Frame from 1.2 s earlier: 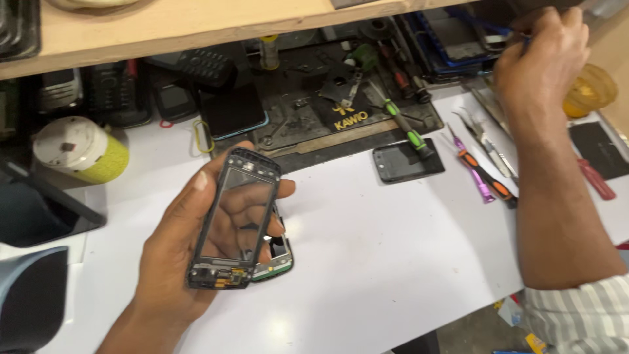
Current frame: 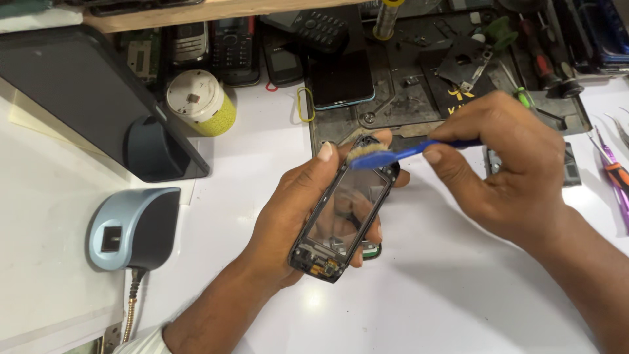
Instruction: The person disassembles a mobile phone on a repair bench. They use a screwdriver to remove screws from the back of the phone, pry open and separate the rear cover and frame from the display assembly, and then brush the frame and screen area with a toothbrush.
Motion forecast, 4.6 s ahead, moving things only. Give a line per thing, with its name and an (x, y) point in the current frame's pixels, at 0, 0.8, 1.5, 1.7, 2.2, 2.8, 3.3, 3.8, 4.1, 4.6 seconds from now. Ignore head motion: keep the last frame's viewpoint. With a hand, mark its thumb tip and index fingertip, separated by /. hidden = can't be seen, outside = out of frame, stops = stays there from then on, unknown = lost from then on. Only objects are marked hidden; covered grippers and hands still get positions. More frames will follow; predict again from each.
black phone front frame with clear touchscreen: (346, 211) (348, 219) (351, 217) (350, 214) (347, 213) (320, 190) (319, 195) (313, 182) (307, 171) (288, 174)
blue toothbrush: (418, 149) (406, 171) (415, 162) (412, 165) (383, 204) (388, 204) (412, 160) (388, 199) (391, 185) (373, 216)
left hand: (323, 143)/(385, 133) (331, 148)/(392, 153) (321, 144)/(398, 154) (321, 144)/(392, 151) (337, 150)/(387, 152) (292, 132)/(351, 118) (292, 132)/(353, 119) (281, 128)/(336, 110) (257, 120)/(325, 105) (224, 126)/(313, 114)
right hand: (426, 146)/(443, 137) (417, 169)/(435, 151) (420, 169)/(456, 136) (413, 173)/(448, 145) (392, 214)/(418, 188) (397, 215)/(421, 186) (420, 165)/(444, 150) (399, 208)/(421, 181) (402, 191)/(426, 174) (386, 217)/(409, 193)

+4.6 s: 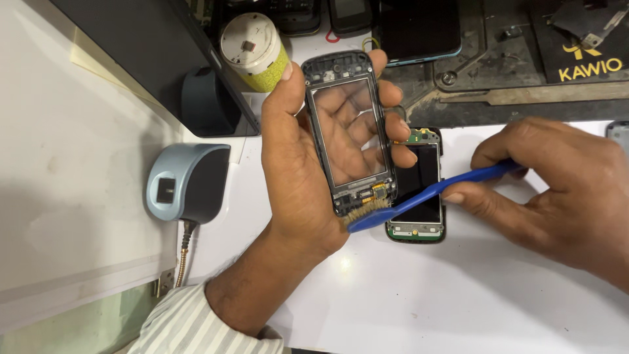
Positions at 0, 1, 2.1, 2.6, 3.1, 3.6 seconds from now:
black phone front frame with clear touchscreen: (349, 134) (316, 128) (379, 162) (400, 178) (403, 182) (381, 166)
blue toothbrush: (434, 190) (461, 164) (428, 206) (471, 147) (482, 129) (503, 115)
left hand: (284, 73)/(384, 65) (227, 70)/(339, 63) (335, 78)/(435, 98) (358, 93)/(453, 122) (367, 92)/(457, 131) (337, 75)/(428, 116)
right hand: (452, 192)/(483, 167) (474, 172)/(503, 163) (440, 212)/(473, 192) (482, 152)/(518, 155) (499, 134)/(523, 139) (522, 121)/(541, 133)

